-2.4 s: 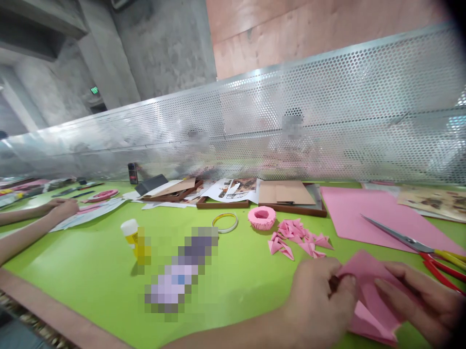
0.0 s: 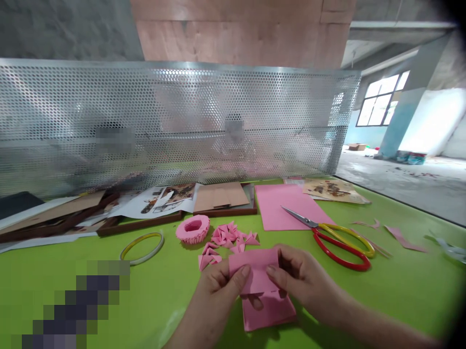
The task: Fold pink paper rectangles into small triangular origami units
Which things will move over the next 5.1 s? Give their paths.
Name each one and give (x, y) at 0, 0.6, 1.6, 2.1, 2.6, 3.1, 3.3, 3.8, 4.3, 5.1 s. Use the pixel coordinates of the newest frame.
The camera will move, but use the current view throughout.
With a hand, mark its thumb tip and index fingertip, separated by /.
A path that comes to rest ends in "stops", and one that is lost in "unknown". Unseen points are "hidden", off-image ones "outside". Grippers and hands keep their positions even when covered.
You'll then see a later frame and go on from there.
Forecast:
small pink paper rectangle: (254, 270) (264, 273) (270, 275) (258, 263) (262, 275) (260, 274) (259, 275) (257, 279) (259, 292) (263, 283)
left hand: (261, 268)/(267, 274) (251, 272)/(258, 268) (259, 279)/(261, 278) (252, 265)/(252, 247) (261, 271)/(263, 277) (268, 277)/(266, 292) (270, 279)/(267, 289) (268, 278)/(264, 287) (270, 292)/(265, 297) (271, 286)/(264, 308)
right hand: (263, 267)/(265, 275) (280, 259)/(275, 264) (285, 267)/(280, 275) (269, 263)/(262, 267) (259, 281)/(265, 284) (260, 280)/(264, 283) (256, 283)/(261, 290) (256, 281)/(260, 291) (259, 294)/(260, 303) (261, 290)/(260, 284)

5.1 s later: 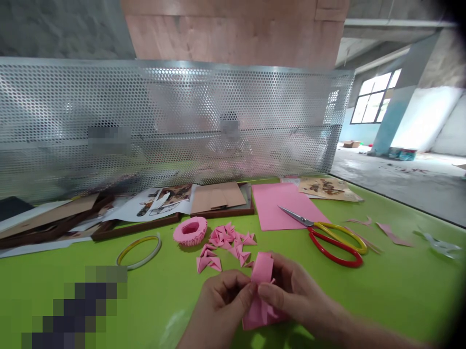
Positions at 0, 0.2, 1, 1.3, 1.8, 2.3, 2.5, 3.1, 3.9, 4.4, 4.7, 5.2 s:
small pink paper rectangle: (260, 285) (265, 291) (265, 300) (263, 299) (268, 286) (261, 282) (253, 283) (275, 242) (250, 272) (251, 275) (256, 284) (260, 300)
left hand: (268, 287)/(261, 309) (276, 294)/(266, 316) (263, 300)/(256, 315) (261, 295)/(256, 313) (258, 277)/(257, 281) (266, 270)/(255, 296) (255, 273)/(248, 299) (257, 278)/(245, 306) (251, 272)/(247, 287) (255, 278)/(249, 287) (260, 281)/(258, 288) (261, 280)/(257, 297)
right hand: (258, 292)/(257, 285) (258, 291)/(259, 285) (272, 259)/(268, 250) (257, 281)/(268, 286) (264, 269)/(275, 277) (255, 259)/(268, 272) (273, 230)/(275, 244) (274, 236)/(274, 249) (267, 254)/(264, 258) (257, 278)/(255, 273) (254, 277)/(268, 293) (253, 279)/(263, 296)

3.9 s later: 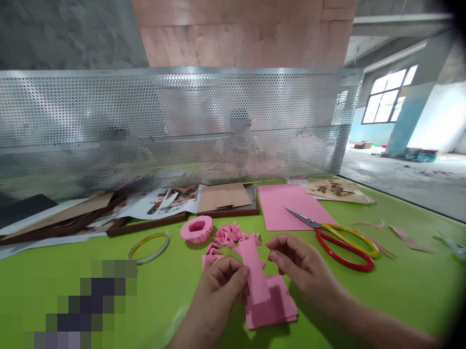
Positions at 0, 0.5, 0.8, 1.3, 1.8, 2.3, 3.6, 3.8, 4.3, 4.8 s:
small pink paper rectangle: (254, 269) (255, 272) (260, 282) (264, 297) (263, 297) (263, 297) (262, 302) (263, 304) (264, 284) (273, 261)
left hand: (256, 269)/(251, 284) (260, 276)/(253, 285) (265, 278)/(262, 286) (265, 277)/(262, 295) (267, 278)/(260, 295) (266, 280)/(257, 296) (257, 271)/(255, 284) (253, 267)/(252, 280) (273, 280)/(268, 302) (269, 285)/(264, 298)
right hand: (272, 252)/(268, 256) (262, 275)/(259, 271) (259, 274)/(272, 292) (257, 276)/(267, 294) (257, 273)/(271, 296) (258, 275)/(274, 299) (255, 280)/(268, 299) (256, 278)/(266, 297) (265, 265)/(273, 283) (274, 244)/(278, 260)

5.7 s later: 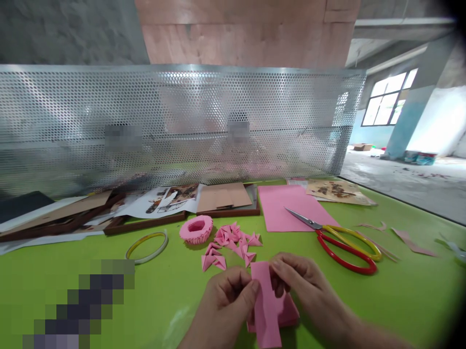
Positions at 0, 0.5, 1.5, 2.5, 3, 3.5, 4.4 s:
small pink paper rectangle: (266, 302) (260, 298) (265, 291) (265, 294) (265, 290) (267, 280) (269, 277)
left hand: (268, 277)/(266, 299) (266, 272)/(259, 297) (263, 279)/(262, 294) (257, 277)/(256, 282) (266, 275)/(265, 295) (266, 278)/(268, 309) (267, 287)/(267, 312)
right hand: (267, 264)/(271, 293) (260, 275)/(266, 285) (266, 280)/(264, 284) (279, 287)/(256, 290) (280, 285)/(255, 278) (269, 268)/(261, 259) (265, 274)/(257, 264)

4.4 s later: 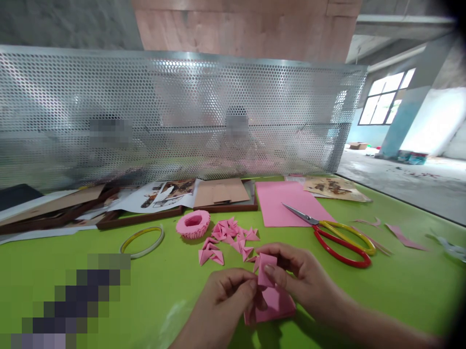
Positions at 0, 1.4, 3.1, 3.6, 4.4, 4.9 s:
small pink paper rectangle: (267, 270) (273, 284) (266, 280) (261, 273) (267, 295) (255, 275)
left hand: (264, 281)/(264, 305) (260, 295)/(254, 322) unknown
right hand: (263, 268)/(254, 258) (263, 291)/(270, 299) (265, 263)/(275, 284) (266, 256)/(267, 281) (262, 266)/(276, 287) (257, 276)/(251, 260)

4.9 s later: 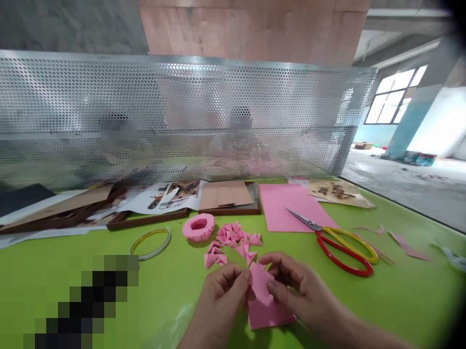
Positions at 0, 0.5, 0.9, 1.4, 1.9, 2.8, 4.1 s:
small pink paper rectangle: (261, 283) (260, 274) (259, 274) (262, 273) (257, 277) (261, 284) (258, 278)
left hand: (254, 272)/(253, 295) (251, 271)/(252, 289) (263, 285)/(267, 280) (262, 281)/(268, 282) (249, 270)/(254, 292) (259, 276)/(256, 291) (267, 280)/(268, 294)
right hand: (263, 284)/(256, 267) (266, 292)/(257, 265) (266, 290)/(257, 264) (273, 287)/(259, 268) (274, 295)/(255, 265) (272, 299)/(263, 300) (268, 278)/(273, 286)

